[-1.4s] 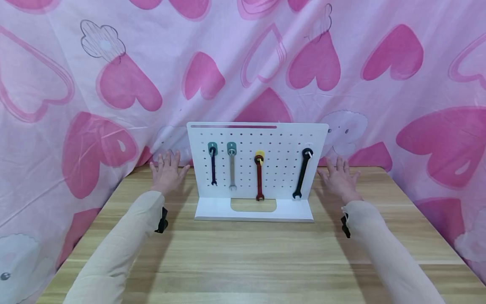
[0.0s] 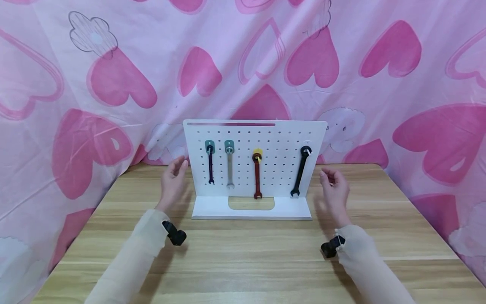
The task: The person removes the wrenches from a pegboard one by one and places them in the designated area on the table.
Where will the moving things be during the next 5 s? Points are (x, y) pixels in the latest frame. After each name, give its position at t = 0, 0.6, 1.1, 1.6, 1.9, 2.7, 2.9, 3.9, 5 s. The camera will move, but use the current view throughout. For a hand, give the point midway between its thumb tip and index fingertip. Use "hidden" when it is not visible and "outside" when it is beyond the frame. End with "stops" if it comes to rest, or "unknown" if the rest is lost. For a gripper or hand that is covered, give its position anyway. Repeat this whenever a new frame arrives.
large black wrench: (301, 172) (301, 172) (301, 171) (301, 171) (301, 172) (301, 174) (302, 176) (307, 182) (311, 189)
left hand: (183, 158) (193, 160) stops
right hand: (325, 171) (308, 171) (305, 172) (304, 172) (303, 173) (304, 174) (304, 175) (309, 183) (313, 187)

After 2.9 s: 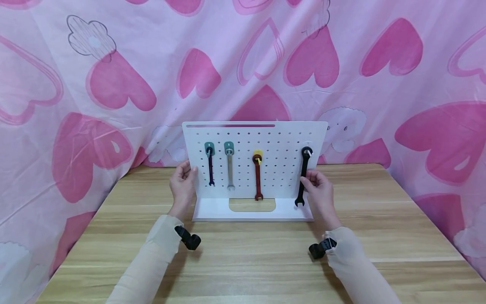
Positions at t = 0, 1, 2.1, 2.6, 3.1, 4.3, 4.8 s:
large black wrench: (303, 177) (308, 183) (312, 190) (314, 189) (318, 188) (337, 197) (337, 203)
right hand: (305, 176) (310, 184) (314, 188) (317, 187) (320, 186) (340, 196) (339, 202)

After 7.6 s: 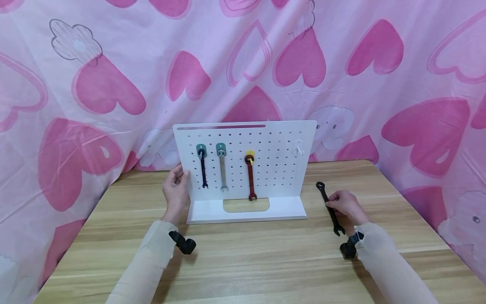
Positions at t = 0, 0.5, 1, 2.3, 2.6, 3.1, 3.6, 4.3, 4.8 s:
right hand: (331, 206) (333, 203) (335, 197) (280, 185) (272, 184) (261, 182) (257, 182) (254, 183) (252, 184)

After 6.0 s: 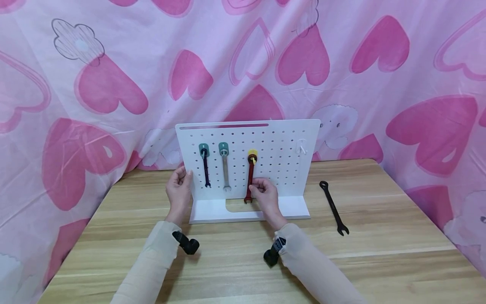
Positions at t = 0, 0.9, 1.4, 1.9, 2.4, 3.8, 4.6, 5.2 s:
red wrench: (250, 179) (251, 180) (251, 183) (252, 185) (254, 187) (256, 193) stops
right hand: (251, 184) (251, 185) (251, 187) (253, 189) (254, 191) (257, 197) stops

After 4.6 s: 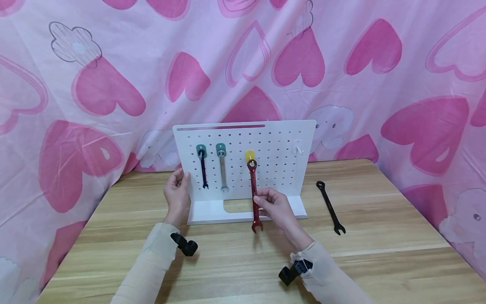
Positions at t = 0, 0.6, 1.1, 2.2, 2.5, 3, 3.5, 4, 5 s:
red wrench: (254, 195) (255, 193) (263, 194) (309, 198) (321, 196) (335, 199) (340, 200) (345, 201) (343, 205)
right hand: (255, 198) (256, 196) (265, 198) (311, 201) (322, 200) (337, 201) unknown

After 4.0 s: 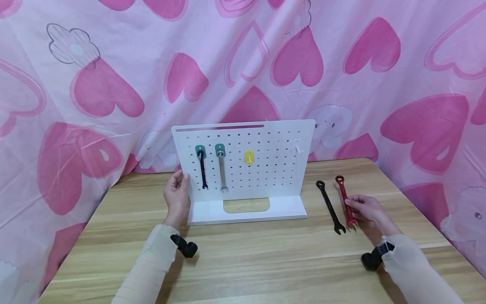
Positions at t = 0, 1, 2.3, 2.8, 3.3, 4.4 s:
right hand: (346, 203) (348, 207) (348, 209) (349, 209) (344, 197) (274, 192)

